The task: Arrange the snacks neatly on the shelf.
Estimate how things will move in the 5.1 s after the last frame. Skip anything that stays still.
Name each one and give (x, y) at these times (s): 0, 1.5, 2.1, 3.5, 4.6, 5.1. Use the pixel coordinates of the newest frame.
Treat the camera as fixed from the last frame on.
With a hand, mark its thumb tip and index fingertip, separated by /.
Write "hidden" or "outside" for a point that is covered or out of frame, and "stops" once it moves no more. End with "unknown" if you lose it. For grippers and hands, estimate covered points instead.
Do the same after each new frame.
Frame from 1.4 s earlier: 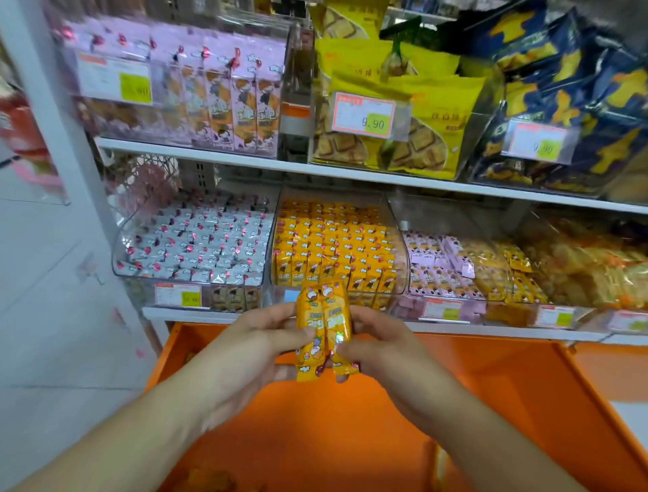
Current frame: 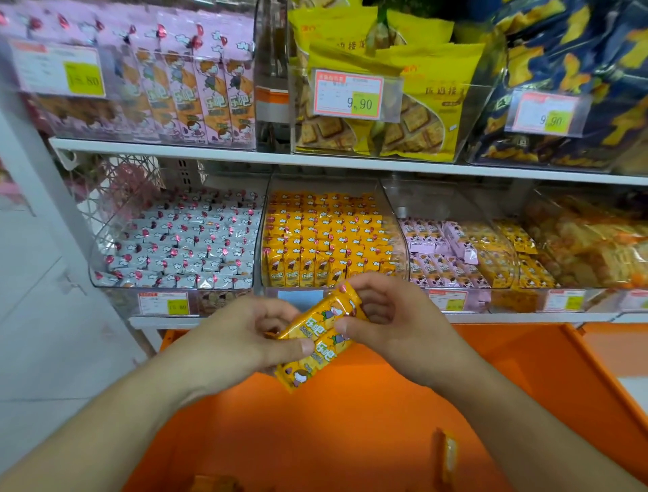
yellow snack packet: (313, 325) (309, 266) (309, 268) hidden hidden hidden
yellow snack packet: (324, 348) (326, 268) (326, 270) hidden hidden hidden
yellow snack packet: hidden hidden hidden outside (287, 340) (293, 312)
yellow snack packet: hidden hidden hidden (428, 458) (313, 344) (322, 324)
left hand: (311, 346)/(311, 333) (312, 260)/(303, 247) (310, 270)/(308, 245) outside/(264, 486) (311, 358)/(302, 307) (283, 314)/(295, 304)
right hand: (336, 324)/(337, 295) (323, 268)/(323, 250) (330, 268)/(330, 248) (426, 437)/(434, 434) (310, 340)/(320, 298) (323, 318)/(330, 277)

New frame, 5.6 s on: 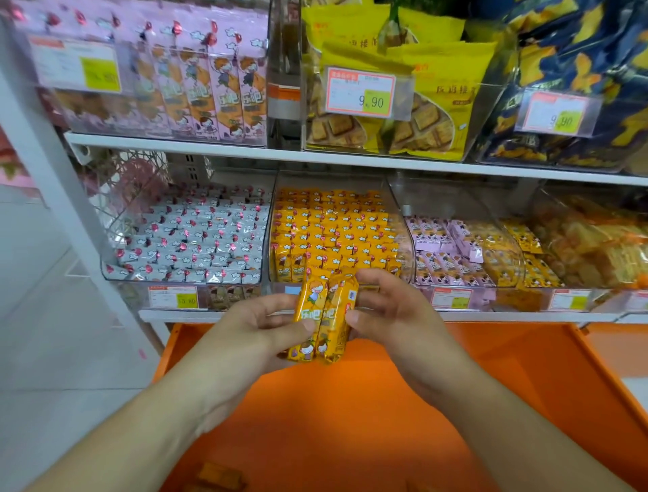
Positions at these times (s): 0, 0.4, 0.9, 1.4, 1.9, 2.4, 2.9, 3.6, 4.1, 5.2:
yellow snack packet: (309, 317) (310, 317) (307, 313) (289, 225) (286, 234) (282, 257) (280, 255) (281, 266) stops
yellow snack packet: (338, 318) (338, 321) (329, 326) (309, 228) (305, 237) (301, 255) (299, 256) (297, 265) stops
left hand: (311, 327)/(319, 308) (314, 322)/(321, 307) (318, 350)/(322, 314) (288, 242)/(290, 199) (289, 240)/(285, 213) (285, 263)/(280, 239) (293, 265)/(288, 234) (268, 254)/(270, 216) stops
right hand: (348, 316)/(345, 279) (341, 312)/(336, 292) (321, 319)/(319, 285) (294, 228)/(294, 214) (298, 239)/(298, 219) (294, 256)/(295, 233) (289, 270)/(289, 241) (281, 279)/(284, 223) (282, 283)/(286, 222) (336, 289)/(321, 218)

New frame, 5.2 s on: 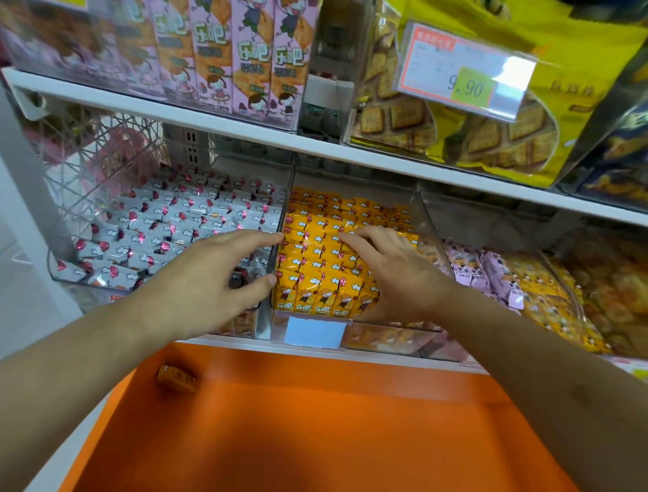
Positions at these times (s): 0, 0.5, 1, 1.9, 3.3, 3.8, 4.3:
yellow snack packet: hidden hidden hidden hidden outside outside (343, 463)
yellow snack packet: hidden hidden hidden hidden hidden (408, 485) (429, 478)
left hand: (277, 275)/(284, 229) (276, 277)/(284, 230) (276, 278)/(283, 231) (277, 282)/(286, 234) outside outside/(346, 486) (332, 452)/(333, 390)
right hand: (351, 323)/(342, 232) (365, 326)/(350, 237) (365, 324)/(360, 240) (390, 324)/(376, 237) outside (396, 491)/(403, 467) (436, 427)/(416, 407)

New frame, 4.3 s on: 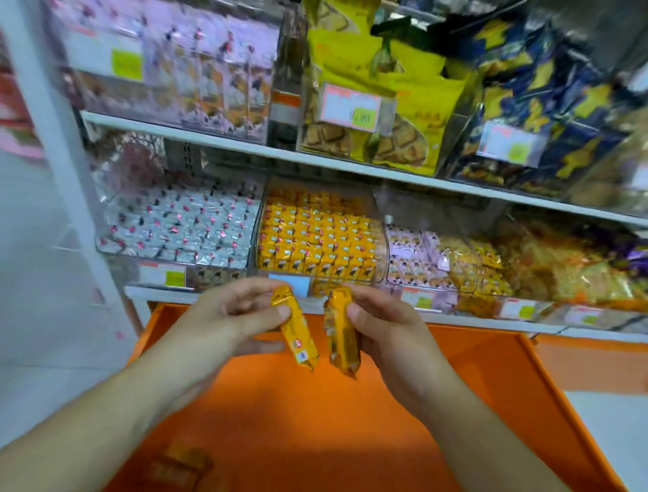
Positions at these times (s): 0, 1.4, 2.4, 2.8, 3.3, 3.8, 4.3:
yellow snack packet: (296, 327) (292, 328) (311, 315) (302, 342) (331, 234) (348, 252) (353, 268)
yellow snack packet: (342, 331) (316, 320) (314, 290) (317, 358) (375, 244) (376, 258) (373, 272)
left hand: (288, 316)/(291, 293) (298, 306)/(295, 288) (302, 304)/(292, 294) (316, 338)/(317, 315) (348, 238)/(338, 219) (362, 251)/(357, 230) (366, 266)/(368, 241)
right hand: (348, 307)/(335, 294) (322, 310)/(317, 302) (336, 295)/(340, 273) (323, 326)/(324, 294) (388, 245)/(389, 226) (385, 249)/(387, 235) (379, 268)/(381, 257)

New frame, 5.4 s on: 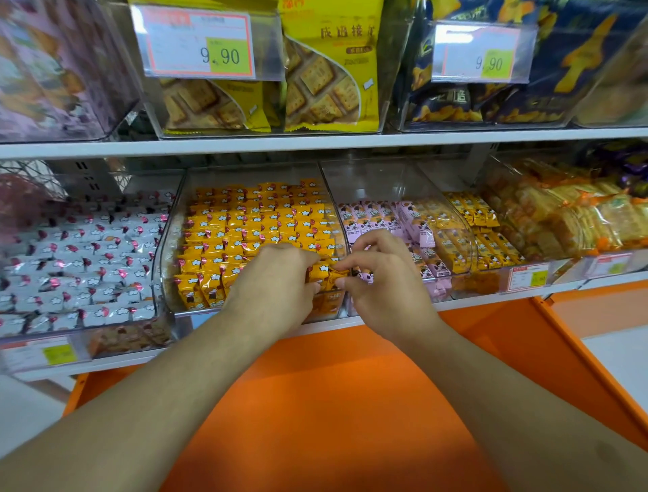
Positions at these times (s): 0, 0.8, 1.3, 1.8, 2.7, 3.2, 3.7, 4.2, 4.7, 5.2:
yellow snack packet: hidden hidden hidden outside outside outside outside outside (155, 437) (171, 420)
yellow snack packet: hidden hidden hidden outside outside outside (295, 477) outside (180, 448) (201, 417)
left hand: (320, 274)/(321, 252) (303, 288)/(312, 266) (315, 297)/(314, 252) outside/(205, 464) outside outside (229, 479)/(225, 461) (169, 412)/(197, 392) (189, 397)/(208, 370) (191, 390)/(203, 355)
right hand: (340, 279)/(336, 268) (343, 276)/(334, 266) (346, 276)/(333, 264) (284, 448)/(267, 427) outside outside (286, 471)/(290, 443) (234, 408)/(215, 384) (242, 371)/(225, 367) (270, 342)/(241, 335)

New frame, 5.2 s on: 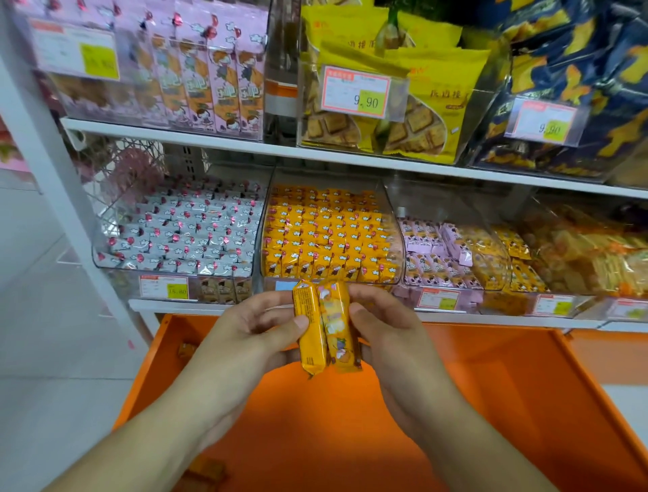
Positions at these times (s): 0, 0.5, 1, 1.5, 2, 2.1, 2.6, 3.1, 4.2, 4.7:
yellow snack packet: (310, 329) (311, 346) (302, 313) (329, 337) (337, 260) (332, 237) (341, 257) (341, 262) (342, 270) hidden
yellow snack packet: (339, 326) (336, 345) (353, 309) (357, 343) (369, 260) (369, 238) (364, 253) (360, 261) (360, 269) hidden
left hand: (302, 323)/(307, 303) (334, 364)/(314, 327) (315, 325)/(298, 286) (330, 359)/(329, 318) (334, 275)/(330, 245) (335, 253)/(328, 225) (341, 268)/(336, 247) (341, 260)/(341, 239) (346, 270)/(340, 266) (266, 348)/(275, 337)
right hand: (356, 303)/(337, 294) (352, 316)/(344, 326) (350, 322)/(345, 281) (351, 328)/(349, 303) (371, 266)/(372, 244) (372, 245)/(372, 220) (363, 258)/(359, 236) (355, 265)/(354, 248) (348, 273)/(353, 263) (335, 316)/(329, 297)

